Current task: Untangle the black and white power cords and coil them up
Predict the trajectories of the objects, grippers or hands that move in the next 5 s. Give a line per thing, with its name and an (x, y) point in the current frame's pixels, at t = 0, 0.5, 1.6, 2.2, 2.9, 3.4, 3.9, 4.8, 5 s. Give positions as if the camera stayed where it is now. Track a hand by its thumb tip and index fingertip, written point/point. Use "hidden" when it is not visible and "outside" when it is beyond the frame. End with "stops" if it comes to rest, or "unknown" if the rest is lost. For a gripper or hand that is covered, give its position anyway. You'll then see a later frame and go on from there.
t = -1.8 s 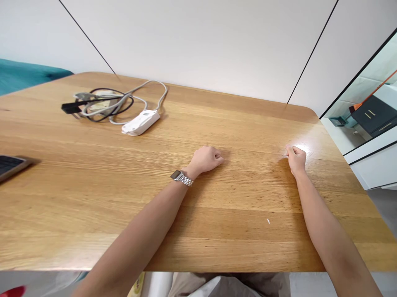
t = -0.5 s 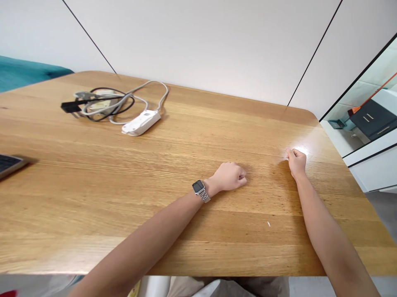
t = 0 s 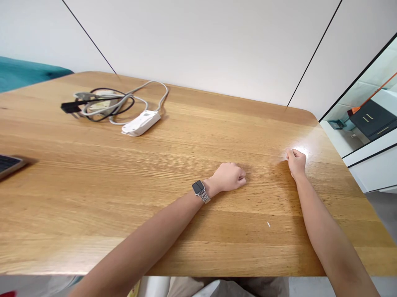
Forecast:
white power strip with white cord: (141, 123) (141, 123) (141, 123) (141, 123) (144, 118) (152, 122) (158, 126) (252, 171) (280, 188)
cream power strip with black cord: (100, 104) (100, 104) (100, 104) (100, 104) (100, 104) (100, 104) (100, 103) (176, 126) (195, 135)
left hand: (241, 178)/(234, 184) (241, 178)/(235, 184) (241, 176)/(234, 182) (218, 150)/(216, 150) (151, 124)/(138, 121) unknown

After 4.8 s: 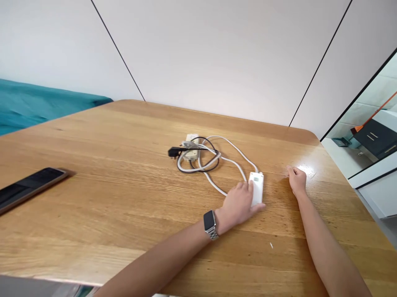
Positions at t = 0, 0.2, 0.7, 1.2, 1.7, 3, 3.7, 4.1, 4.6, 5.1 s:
white power strip with white cord: (256, 188) (283, 206) (287, 207) (293, 221) (292, 221) (291, 222) (288, 219) (288, 220) (288, 221) (290, 217)
cream power strip with black cord: (192, 147) (207, 154) (214, 154) (227, 157) (227, 155) (227, 155) (226, 158) (225, 158) (225, 157) (224, 161)
left hand: (265, 206)/(256, 187) (259, 182)/(255, 172) (216, 155)/(213, 152) (241, 170)/(239, 168) (239, 167)/(237, 164) (243, 170)/(244, 162) (248, 174)/(246, 173) (255, 174)/(253, 162) (251, 163)/(250, 166) (257, 172)/(256, 177)
right hand: (287, 166)/(289, 176) (289, 166)/(290, 177) (289, 165)/(290, 176) (264, 172)/(264, 166) (262, 172)/(259, 175) (261, 171)/(260, 172) (256, 173)/(251, 174) (255, 174)/(253, 170) (256, 184)/(256, 186) (283, 156)/(287, 160)

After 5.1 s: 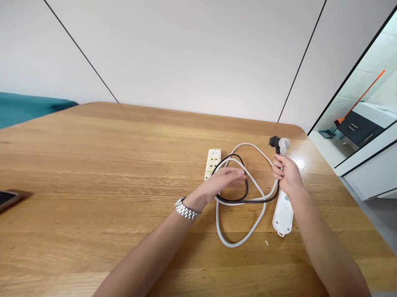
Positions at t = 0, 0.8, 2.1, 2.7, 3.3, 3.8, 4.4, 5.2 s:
white power strip with white cord: (283, 213) (282, 221) (284, 212) (300, 215) (301, 215) (298, 224) (295, 215) (296, 215)
cream power strip with black cord: (213, 163) (233, 199) (217, 173) (234, 178) (233, 179) (233, 178) (239, 180) (235, 182)
left hand: (248, 172)/(247, 177) (221, 153)/(217, 180) outside/(24, 146) (104, 142)/(113, 154) (117, 148)/(126, 154) (190, 145)/(184, 139) (247, 156)/(248, 157) (241, 166)/(239, 168)
right hand: (273, 153)/(277, 158) (255, 171)/(250, 162) (266, 165)/(270, 166) (272, 172)/(278, 176) (277, 181)/(272, 172) (277, 203)/(281, 191) (287, 192)/(286, 179) (263, 175)/(263, 181)

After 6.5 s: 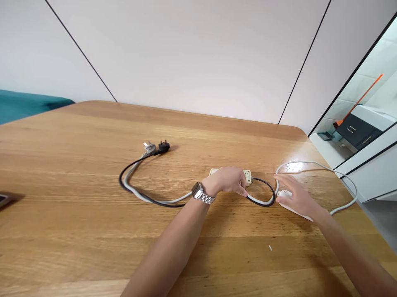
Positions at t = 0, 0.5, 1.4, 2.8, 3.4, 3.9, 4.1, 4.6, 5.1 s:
white power strip with white cord: (292, 203) (313, 203) (315, 202) (318, 204) stops
cream power strip with black cord: (246, 176) (238, 175) (230, 175) stops
left hand: (245, 196)/(241, 194) (241, 194)/(241, 181) (201, 187)/(203, 189) (137, 181)/(127, 180) (129, 179)/(129, 178) (154, 161)/(147, 160) (132, 158)/(131, 159) (134, 163)/(127, 162) (141, 157)/(138, 165)
right hand: (273, 196)/(271, 177) (270, 199)/(268, 188) (274, 195)/(272, 183) (288, 183)/(287, 183) (286, 186)/(286, 186) stops

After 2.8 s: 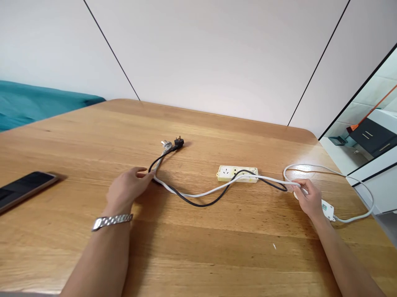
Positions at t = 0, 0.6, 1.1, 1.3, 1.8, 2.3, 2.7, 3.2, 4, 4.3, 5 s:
white power strip with white cord: (326, 209) (325, 208) (324, 207) (325, 207) (325, 208) (326, 208) (326, 208) (326, 208) (325, 208) (324, 207) (306, 197)
left hand: (154, 171)/(146, 170) (148, 169)/(148, 169) (169, 154)/(163, 154) (151, 150)/(150, 151) (152, 155)/(147, 154) (159, 150)/(156, 157) (113, 181)/(115, 176) (141, 181)/(140, 182) (92, 188)/(100, 196) (78, 191)/(91, 197) (152, 180)/(144, 180)
right hand: (294, 185)/(294, 184) (293, 188)/(292, 188) (292, 187)/(292, 187) (292, 187)/(292, 187) (292, 187)/(292, 187) (293, 187)/(291, 188) (292, 186)/(292, 186) (292, 186)/(292, 187) (293, 185)/(292, 186) (293, 186)/(292, 186) (311, 181)/(314, 185)

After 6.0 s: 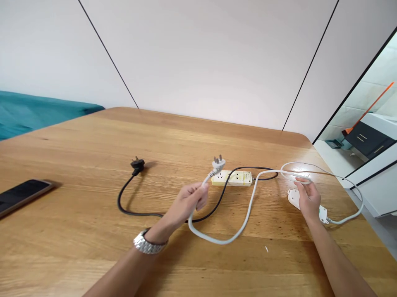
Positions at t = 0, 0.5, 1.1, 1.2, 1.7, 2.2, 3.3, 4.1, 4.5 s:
white power strip with white cord: (299, 200) (300, 201) (315, 208) (316, 208) (305, 204) (290, 202) (293, 202) (309, 210) (314, 211)
cream power strip with black cord: (232, 178) (232, 177) (177, 137) (177, 137) (177, 137) (177, 137) (177, 137) (168, 129) (157, 120)
left hand: (210, 182)/(198, 201) (247, 203)/(247, 203) (216, 151)/(215, 156) (217, 146)/(218, 150) (167, 121)/(168, 121) (216, 133)/(217, 141) (224, 140)/(220, 153) unknown
right hand: (297, 182)/(297, 180) (297, 182)/(292, 183) (290, 181)/(287, 185) (290, 181)/(289, 181) (253, 177)/(257, 162) (286, 146)/(289, 156) (289, 151)/(286, 160) (247, 190)/(246, 186) (198, 177)/(216, 130)

